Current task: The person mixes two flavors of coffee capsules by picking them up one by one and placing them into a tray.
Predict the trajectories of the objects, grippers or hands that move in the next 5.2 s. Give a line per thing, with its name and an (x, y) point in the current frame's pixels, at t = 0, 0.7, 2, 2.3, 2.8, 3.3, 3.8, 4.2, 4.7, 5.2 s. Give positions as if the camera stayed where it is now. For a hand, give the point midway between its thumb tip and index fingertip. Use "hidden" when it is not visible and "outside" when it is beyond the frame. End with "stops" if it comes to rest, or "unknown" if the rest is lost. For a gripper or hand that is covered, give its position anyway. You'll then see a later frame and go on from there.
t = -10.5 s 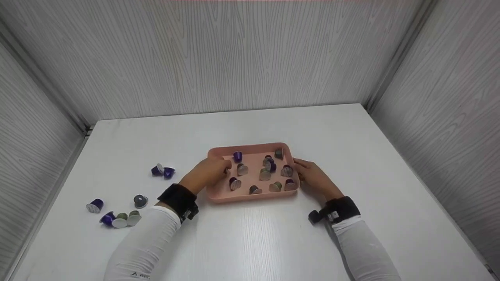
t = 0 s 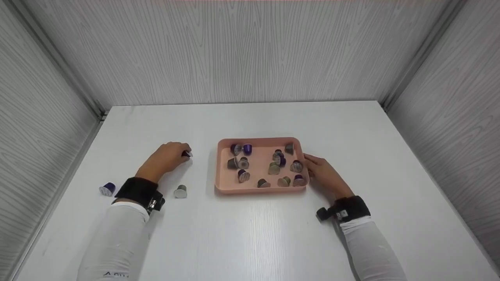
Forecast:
dark purple coffee capsule: (187, 154) (205, 152) (230, 179) (230, 181) stops
left hand: (186, 152) (206, 151) (229, 177) (229, 179) (230, 173) (223, 167) (206, 169) (191, 172) (183, 179) (183, 183)

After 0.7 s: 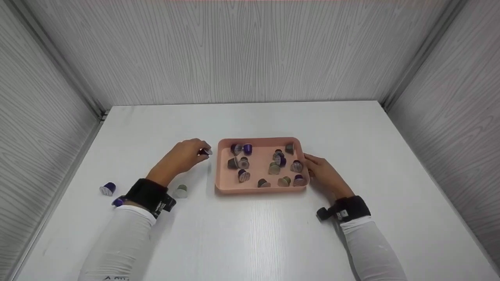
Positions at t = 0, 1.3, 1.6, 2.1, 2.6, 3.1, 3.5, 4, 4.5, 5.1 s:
dark purple coffee capsule: (205, 151) (230, 179) (230, 181) stops
left hand: (206, 151) (230, 176) (230, 179) (231, 173) (224, 167) (206, 169) (192, 172) (183, 179) (183, 183) (181, 184)

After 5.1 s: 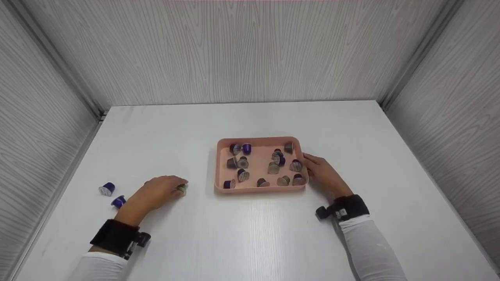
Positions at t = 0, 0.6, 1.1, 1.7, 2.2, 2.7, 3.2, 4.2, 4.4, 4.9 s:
olive green coffee capsule: (182, 187) (181, 184) (187, 177) (202, 168) (217, 162) (226, 166) (229, 170) (225, 171) stops
left hand: (181, 184) (181, 181) (187, 174) (203, 164) (218, 159) (227, 165) (228, 167) (224, 168) (224, 166) (218, 164)

